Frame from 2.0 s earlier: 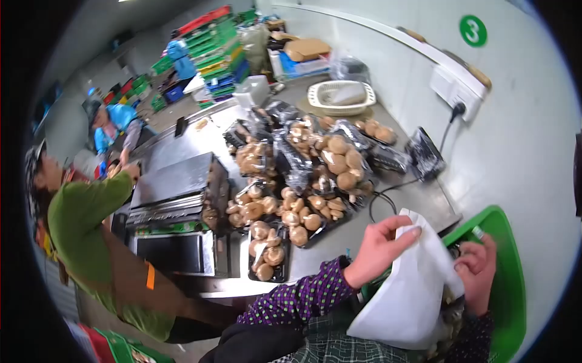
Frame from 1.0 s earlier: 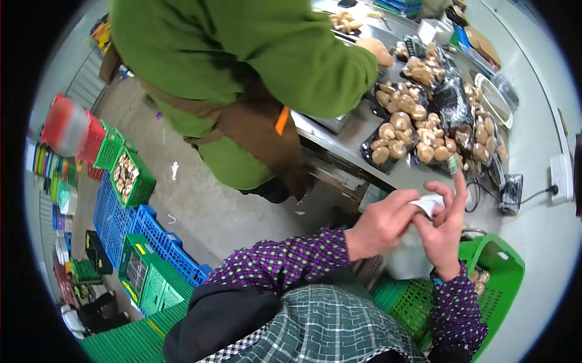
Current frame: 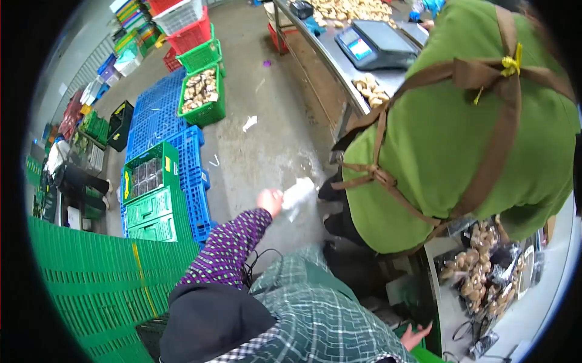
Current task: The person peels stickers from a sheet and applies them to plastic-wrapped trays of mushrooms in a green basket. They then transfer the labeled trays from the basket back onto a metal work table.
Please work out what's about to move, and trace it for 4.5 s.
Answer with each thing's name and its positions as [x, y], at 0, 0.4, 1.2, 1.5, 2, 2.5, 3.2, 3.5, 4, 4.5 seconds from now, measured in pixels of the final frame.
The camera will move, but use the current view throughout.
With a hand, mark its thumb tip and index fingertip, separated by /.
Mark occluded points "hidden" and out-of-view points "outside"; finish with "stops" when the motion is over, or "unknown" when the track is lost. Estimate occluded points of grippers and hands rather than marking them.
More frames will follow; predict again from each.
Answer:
white sticker backing sheet: [297, 193] [326, 132] hidden hidden hidden hidden hidden hidden hidden hidden
wrapped mushroom tray: [504, 301] [504, 301] [504, 301] [504, 301] [504, 301] [504, 301] [498, 286] [500, 304] outside [408, 362]
left hand: [283, 194]/[282, 196] [313, 143]/[311, 140] [344, 165]/[343, 163] [461, 211]/[458, 206] unknown
right hand: [412, 328]/[434, 323] [401, 340]/[423, 338] [389, 320]/[393, 320] outside outside outside outside outside outside outside

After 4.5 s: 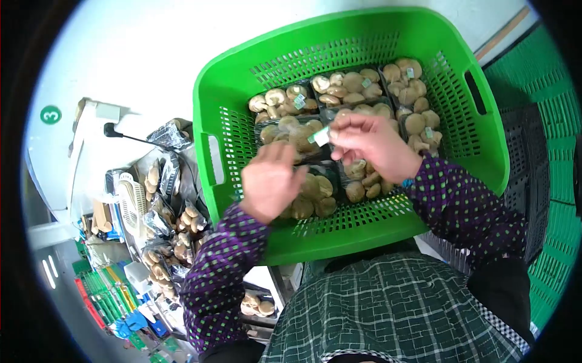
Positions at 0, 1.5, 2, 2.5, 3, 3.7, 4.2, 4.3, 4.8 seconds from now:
small green and white sticker: [320, 137] [279, 93] [279, 92] [276, 91] [280, 91] stops
left hand: [301, 169]/[293, 144] [286, 113]/[280, 109] [292, 115]/[285, 110] [294, 116]/[289, 111] [295, 115]/[289, 110] [296, 110]/[289, 106] [300, 110]/[290, 104] stops
right hand: [333, 136]/[325, 134] [300, 105]/[307, 104] [300, 104]/[307, 104] [298, 102]/[303, 103] [298, 98]/[303, 104] [293, 97]/[301, 96] [291, 94]/[300, 92] stops

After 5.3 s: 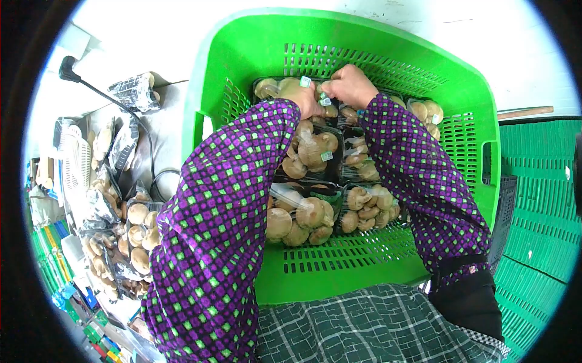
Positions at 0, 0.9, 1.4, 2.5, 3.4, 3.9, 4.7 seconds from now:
small green and white sticker: [306, 82] [306, 81] [307, 81] [308, 81] [308, 81] [308, 83] [254, 84]
small green and white sticker: [326, 102] [325, 103] [326, 103] [326, 104] [327, 104] [325, 105] [268, 122]
left hand: [322, 114]/[308, 103] [323, 115]/[308, 102] [324, 114]/[308, 101] [324, 116]/[307, 99] [323, 114]/[307, 101] [322, 113]/[305, 101] [274, 119]/[256, 98]
right hand: [323, 88]/[330, 91] [326, 88]/[333, 95] [326, 88]/[334, 95] [329, 90]/[336, 96] [330, 88]/[339, 97] [334, 76]/[342, 85] [280, 130]/[302, 133]

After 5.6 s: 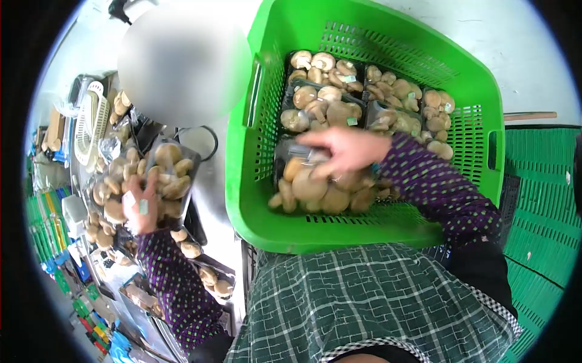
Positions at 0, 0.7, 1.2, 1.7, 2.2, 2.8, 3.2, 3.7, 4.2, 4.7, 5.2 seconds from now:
small green and white sticker: [129, 200] [279, 51] [121, 160] [102, 187] [233, 64] [151, 118] [135, 165] [125, 226] hidden hidden hidden
small green and white sticker: [144, 207] [136, 184] [132, 169] [110, 199] [241, 93] [160, 130] [145, 177] [136, 239] hidden hidden hidden
wrapped mushroom tray: [320, 184] [296, 177] stops
wrapped mushroom tray: [170, 180] [348, 101] [299, 114] [290, 118] stops
wrapped mushroom tray: hidden hidden hidden [134, 165] [332, 43] [310, 71] [301, 73] stops
wrapped mushroom tray: hidden hidden hidden hidden hidden hidden [114, 197] [138, 195] [336, 87] [362, 181] [347, 186]
wrapped mushroom tray: hidden hidden hidden hidden hidden hidden hidden hidden hidden [101, 182] [379, 131]
left hand: [152, 179]/[144, 175] [340, 59]/[322, 44] [142, 144]/[117, 135] [126, 180]/[107, 163] [292, 54]/[279, 7] [171, 107]/[147, 91] [100, 189]/[96, 199] [137, 215]/[113, 204] [118, 230]/[102, 216] [82, 203]/[71, 191] [364, 144]/[391, 135]
right hand: [313, 169]/[301, 135] [379, 79]/[374, 77] [327, 103]/[346, 88] [335, 88]/[350, 65] [369, 48]/[365, 46] [321, 86]/[341, 58] [268, 69]/[269, 26] [132, 220]/[113, 184] [395, 89]/[392, 69] [389, 189]/[388, 168] [416, 120]/[407, 115]

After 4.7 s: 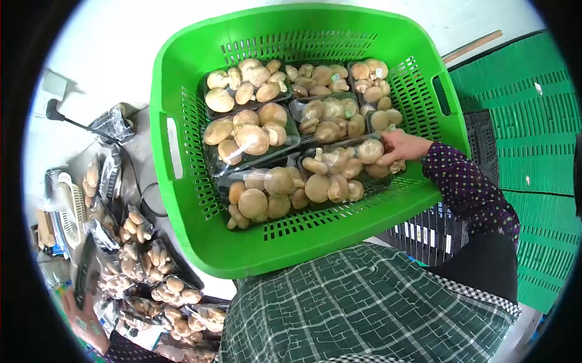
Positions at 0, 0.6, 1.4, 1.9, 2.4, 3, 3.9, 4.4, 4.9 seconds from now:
small green and white sticker: hidden hidden [111, 260] hidden hidden [275, 131] [81, 176] [77, 288] hidden
small green and white sticker: hidden hidden [128, 262] hidden hidden [262, 149] [116, 254] [86, 284] hidden
wrapped mushroom tray: [346, 170] [329, 183] stops
wrapped mushroom tray: [91, 272] [342, 109] [322, 121] [319, 129] stops
wrapped mushroom tray: hidden hidden [79, 279] [92, 241] [336, 74] [337, 58] [296, 82] hidden hidden
wrapped mushroom tray: hidden hidden hidden hidden hidden hidden [67, 279] [61, 273] [202, 64]
left hand: [82, 300]/[67, 290] [330, 125]/[356, 101] [126, 234]/[97, 230] [109, 267]/[97, 262] [241, 151]/[276, 111] [287, 157]/[298, 110] [97, 162]/[72, 142] [75, 260]/[65, 261] [96, 232]/[98, 229]
right hand: [377, 166]/[367, 145] [374, 82]/[364, 83] [330, 139]/[324, 104] [341, 124]/[345, 94] [392, 65]/[343, 73] [363, 67]/[362, 62] [316, 114]/[314, 90] [214, 120]/[208, 89] [211, 50]/[220, 31]

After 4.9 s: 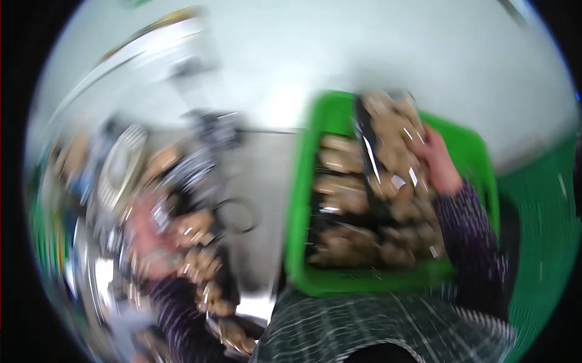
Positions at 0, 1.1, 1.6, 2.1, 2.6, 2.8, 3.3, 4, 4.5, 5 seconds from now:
small green and white sticker: hidden hidden [381, 150] [382, 170] [394, 181] [394, 180] [360, 149] stops
small green and white sticker: hidden hidden [375, 168] [374, 188] [380, 199] [379, 197] [359, 215] [360, 199] hidden hidden
wrapped mushroom tray: [393, 145] [445, 176] stops
wrapped mushroom tray: hidden [242, 145] [460, 213] [445, 231] [448, 216] stops
left hand: [229, 229]/[228, 227] [188, 127]/[178, 137] [411, 171]/[402, 164] [396, 186]/[389, 174] [391, 188]/[391, 173] [390, 188]/[388, 177] [370, 218]/[366, 198] [367, 198]/[364, 185] [349, 183]/[343, 164] [365, 135]/[350, 127]
right hand: [410, 143]/[404, 127] [437, 167]/[451, 132] [469, 204]/[467, 196] [448, 224]/[465, 211] [409, 186]/[412, 170] [398, 185]/[400, 178] [367, 149]/[370, 146] [370, 199]/[372, 195] [364, 188]/[366, 186] [398, 215]/[398, 206]

